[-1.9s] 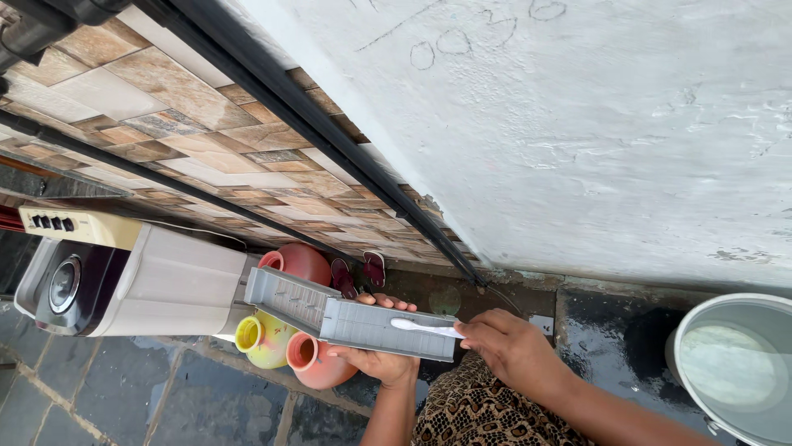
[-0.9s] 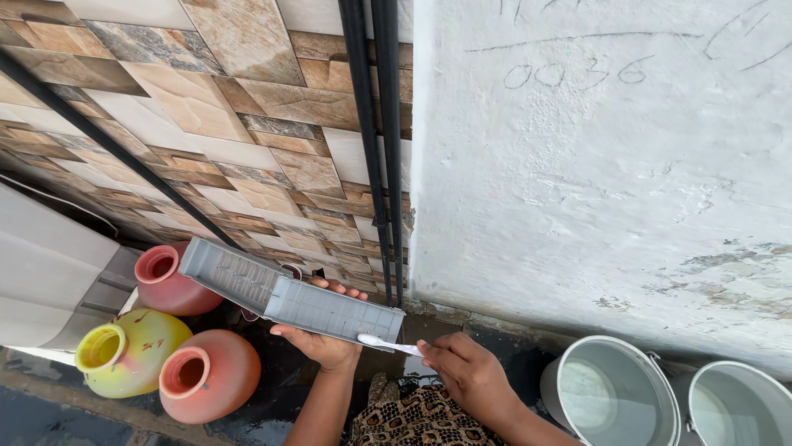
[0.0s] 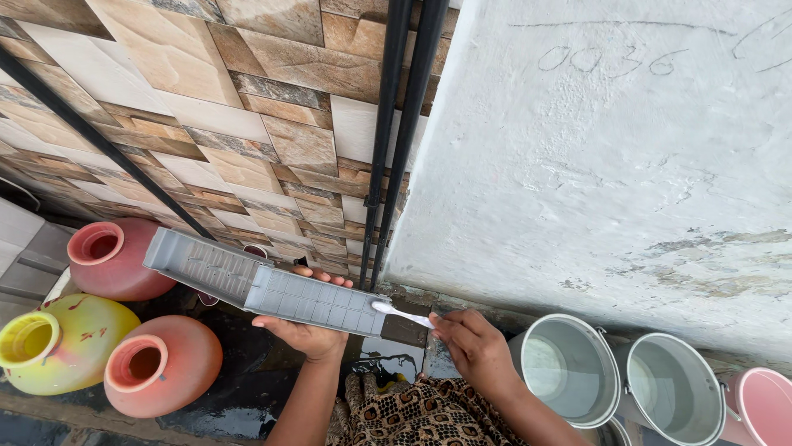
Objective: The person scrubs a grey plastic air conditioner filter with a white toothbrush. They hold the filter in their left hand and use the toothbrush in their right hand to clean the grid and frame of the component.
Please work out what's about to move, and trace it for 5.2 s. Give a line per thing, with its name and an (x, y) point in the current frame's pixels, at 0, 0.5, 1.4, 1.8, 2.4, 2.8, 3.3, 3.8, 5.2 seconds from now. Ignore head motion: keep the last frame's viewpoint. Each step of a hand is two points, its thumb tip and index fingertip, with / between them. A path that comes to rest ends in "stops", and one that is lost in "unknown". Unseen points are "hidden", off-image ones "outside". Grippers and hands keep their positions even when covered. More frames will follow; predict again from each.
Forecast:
grey plastic hinged filter: (267, 290) (267, 284) (272, 276) (240, 273) (238, 275) (265, 270) (281, 268) (307, 278) (304, 259)
white toothbrush: (410, 317) (401, 316) (397, 309) (377, 304) (358, 324) (349, 310) (372, 296) (391, 296) (360, 263)
left hand: (253, 326)/(307, 273) (252, 319)/(304, 268) (245, 294)/(275, 256) (230, 283)/(262, 255) (240, 279)/(277, 262) (274, 274)/(304, 261) (310, 265)/(315, 252) (331, 284)/(338, 270) (250, 243)/(276, 244)
right hand: (436, 333)/(427, 316) (427, 335)/(423, 318) (426, 325)/(418, 306) (406, 320)/(398, 304) (385, 341)/(378, 325) (382, 330)/(373, 313) (404, 315)/(398, 299) (422, 313)/(417, 296) (343, 296)/(341, 280)

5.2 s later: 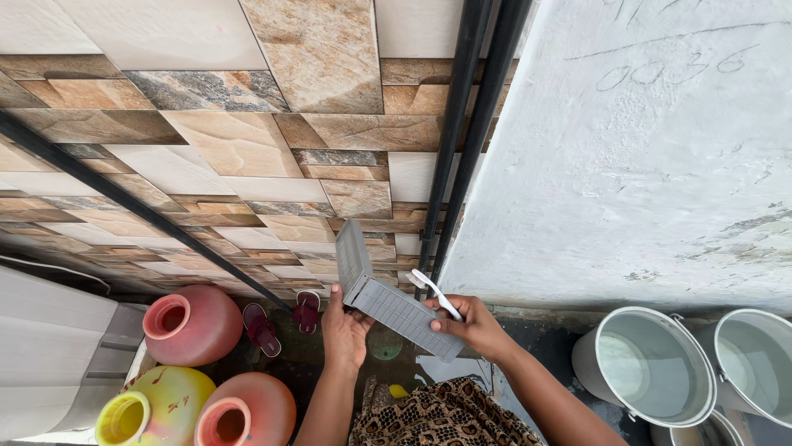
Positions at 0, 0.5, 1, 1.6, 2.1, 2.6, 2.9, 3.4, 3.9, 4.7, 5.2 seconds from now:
grey plastic hinged filter: (384, 297) (417, 322) (386, 313) (379, 324) (387, 322) (397, 326) (410, 337) (396, 321) (392, 324) (380, 319) (375, 322)
white toothbrush: (438, 294) (445, 297) (441, 276) (427, 295) (422, 305) (441, 306) (402, 332) (452, 301) (460, 291) (446, 311) (441, 307)
left hand: (333, 291)/(352, 286) (394, 347)/(372, 274) (389, 333)/(382, 279) (371, 337)/(387, 294) (385, 344)/(405, 295) (388, 345)/(407, 305) (402, 353)/(414, 322) (392, 343)/(407, 296) (388, 347)/(402, 297) (385, 336)/(392, 292) (381, 341)/(382, 294)
right hand: (430, 328)/(423, 312) (441, 326)/(429, 315) (449, 298)/(438, 275) (472, 287)/(440, 284) (462, 298)/(431, 297) (475, 300)/(452, 296) (440, 319)/(422, 317) (492, 301)/(467, 292) (493, 296)/(469, 286) (488, 316)/(462, 303) (478, 310)/(452, 297)

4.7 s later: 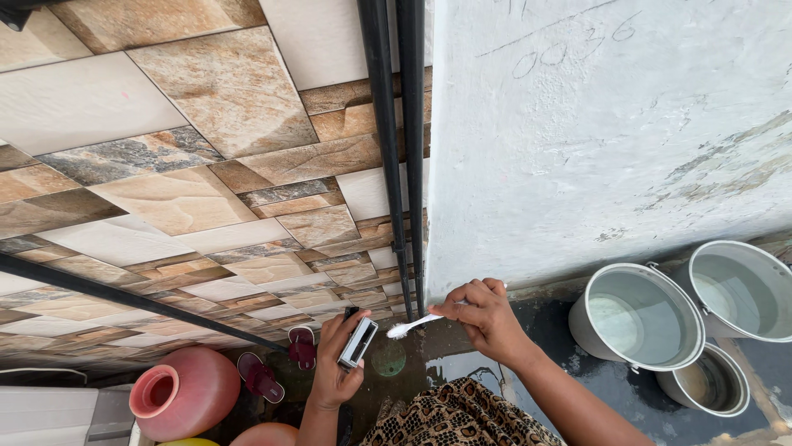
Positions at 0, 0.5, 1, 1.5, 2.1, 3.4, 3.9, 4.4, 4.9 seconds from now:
grey plastic hinged filter: (358, 343) (354, 348) (354, 350) (358, 354) (356, 358) (360, 356) (352, 368) (357, 373) (362, 372)
white toothbrush: (421, 321) (414, 318) (404, 313) (400, 319) (417, 320) (391, 296) (365, 332) (364, 327) (377, 307)
left hand: (365, 360)/(366, 314) (363, 366)/(357, 318) (363, 367)/(354, 319) (367, 364)/(356, 321) (364, 366)/(359, 326) (367, 347)/(350, 318) (334, 342)/(331, 320) (337, 346)/(339, 322) (343, 345)/(342, 324)
right hand: (463, 316)/(434, 309) (451, 313)/(422, 305) (444, 310)/(415, 303) (442, 315)/(412, 308) (461, 315)/(428, 308) (380, 320)/(382, 327) (390, 325)/(370, 319) (397, 310)/(373, 310) (405, 305)/(382, 298)

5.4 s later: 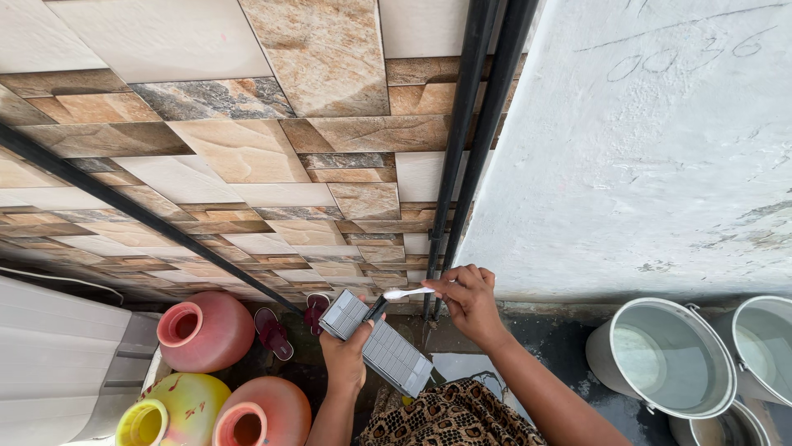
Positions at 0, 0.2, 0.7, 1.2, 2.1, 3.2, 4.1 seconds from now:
grey plastic hinged filter: (376, 343) (378, 344) (391, 350) (395, 350) (398, 336) (414, 335) (415, 318)
white toothbrush: (417, 291) (406, 298) (405, 313) (407, 325) (430, 322) (471, 301) (461, 310)
left hand: (370, 324)/(356, 299) (374, 326)/(358, 300) (379, 333)/(377, 298) (373, 314)/(378, 298) (371, 308)/(376, 289) (387, 312)/(390, 294) (388, 298)/(389, 277)
right hand: (442, 297)/(422, 286) (437, 301)/(415, 289) (435, 312)/(415, 305) (437, 322)/(413, 316) (456, 329)/(437, 314) (484, 316)/(475, 306) (473, 326)/(470, 309)

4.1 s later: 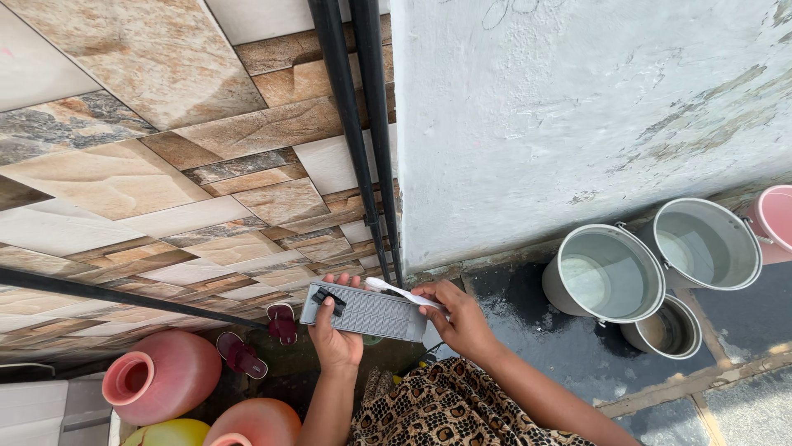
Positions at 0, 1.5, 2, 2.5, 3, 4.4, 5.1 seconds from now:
grey plastic hinged filter: (365, 312) (353, 311) (367, 301) (371, 298) (340, 305) (278, 317) (269, 321)
white toothbrush: (406, 294) (392, 315) (415, 324) (437, 303) (406, 318) (368, 297) (365, 326)
left hand: (332, 299)/(331, 276) (314, 291)/(315, 276) (330, 283)/(332, 268) (332, 278)/(334, 262) (296, 291)/(298, 273) (225, 315)/(227, 295) (214, 320)/(216, 302)
right hand: (421, 307)/(415, 291) (427, 327)/(408, 317) (455, 335)/(438, 323) (470, 322)/(454, 308) (445, 329)/(427, 319) (402, 309)/(383, 299) (405, 326)/(381, 321)

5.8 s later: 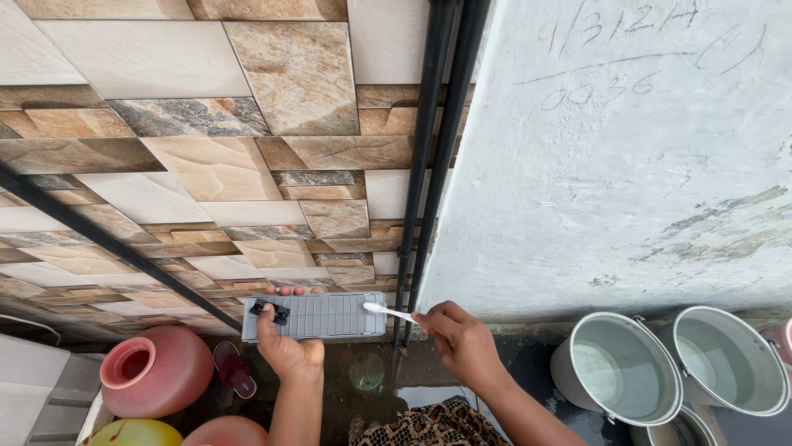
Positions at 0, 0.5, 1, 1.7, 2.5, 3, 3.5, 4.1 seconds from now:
grey plastic hinged filter: (314, 316) (318, 316) (314, 317) (308, 316) (331, 319) (324, 316) (331, 314) (331, 313)
white toothbrush: (396, 313) (406, 328) (407, 338) (401, 299) (404, 301) (395, 305) (390, 327) (415, 321)
left hand: (269, 306)/(273, 291) (272, 306)/(275, 291) (267, 307)/(271, 293) (260, 312)/(262, 295) (284, 312)/(286, 299) (281, 312)/(276, 300) (294, 308)/(288, 299) (298, 308)/(289, 300)
right hand: (429, 331)/(415, 318) (439, 345)/(424, 333) (439, 347)/(425, 336) (431, 319)/(418, 305) (435, 321)/(421, 307) (426, 326)/(411, 310) (428, 335)/(412, 327) (447, 329)/(432, 323)

